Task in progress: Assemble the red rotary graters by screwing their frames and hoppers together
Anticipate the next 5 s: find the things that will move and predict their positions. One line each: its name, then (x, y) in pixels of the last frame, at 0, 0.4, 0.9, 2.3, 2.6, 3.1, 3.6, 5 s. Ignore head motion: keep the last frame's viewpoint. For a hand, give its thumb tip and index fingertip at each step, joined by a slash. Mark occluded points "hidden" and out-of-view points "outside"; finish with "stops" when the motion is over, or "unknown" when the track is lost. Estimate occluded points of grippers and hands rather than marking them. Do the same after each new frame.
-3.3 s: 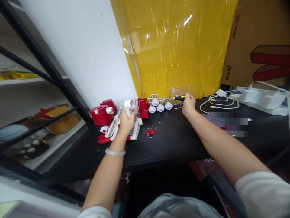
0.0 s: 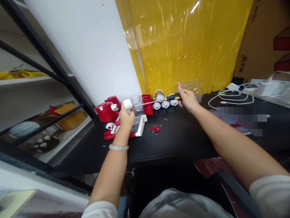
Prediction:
white plastic grater crank handle: (128, 106) (130, 106) (130, 106) (133, 108) (132, 108) (131, 108) (131, 107) (134, 108)
left hand: (132, 107)/(129, 104) (133, 109)/(132, 106) (134, 109)/(133, 109) (135, 111)/(135, 109) (134, 110)/(134, 110) (133, 110)/(133, 110) (133, 110)/(133, 109) (136, 111)/(136, 109)
right hand: (177, 85)/(177, 96) (175, 88)/(178, 96) (173, 92)/(176, 94) stops

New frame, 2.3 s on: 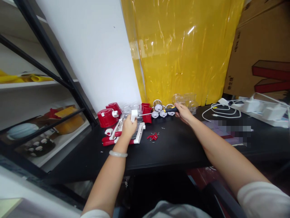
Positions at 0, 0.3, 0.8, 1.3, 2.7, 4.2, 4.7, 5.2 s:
white plastic grater crank handle: (134, 116) (133, 116) (131, 115) (131, 115) (134, 116) (130, 115) (125, 119) (122, 119)
left hand: (135, 119)/(135, 117) (134, 118)/(134, 117) (134, 118)/(133, 117) (134, 118)/(133, 117) (136, 119)/(136, 117) (135, 117)/(134, 117) (133, 114)/(128, 115) (131, 113)/(126, 115)

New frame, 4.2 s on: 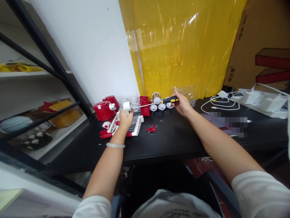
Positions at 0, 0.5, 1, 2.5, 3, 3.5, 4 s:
white plastic grater crank handle: (127, 108) (122, 111) (119, 112) (126, 108) (130, 108) stops
left hand: (132, 109)/(132, 110) (129, 107)/(125, 107) (128, 106)/(123, 108) (129, 112)/(128, 107) (132, 111)/(131, 109) stops
right hand: (174, 90)/(172, 97) (173, 92)/(173, 94) (169, 98)/(170, 97) (170, 100)/(171, 99) (170, 95)/(173, 105) (168, 97)/(171, 100) (169, 100)/(171, 95)

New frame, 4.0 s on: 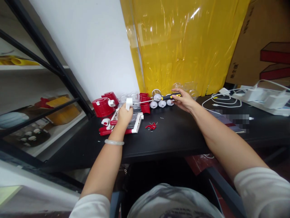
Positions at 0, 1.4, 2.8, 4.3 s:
white plastic grater crank handle: (129, 104) hidden (116, 106) (127, 103)
right hand: (170, 96)/(172, 92) (170, 89)/(172, 98) (169, 93)/(170, 92) (172, 92)/(174, 93)

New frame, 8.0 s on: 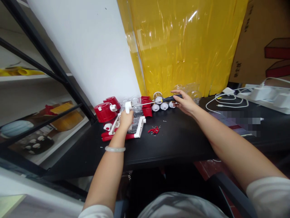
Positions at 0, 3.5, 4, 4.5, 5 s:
right hand: (171, 96)/(172, 93) (177, 91)/(178, 94) (175, 96)/(178, 93) stops

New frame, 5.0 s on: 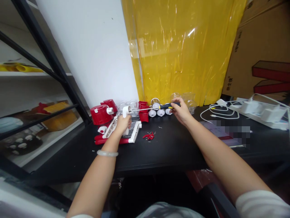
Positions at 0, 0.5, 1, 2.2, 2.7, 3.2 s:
right hand: (170, 103)/(173, 101) (171, 100)/(173, 102) (173, 98)/(173, 103) (171, 100)/(173, 103) (175, 98)/(175, 103) (177, 96)/(178, 102)

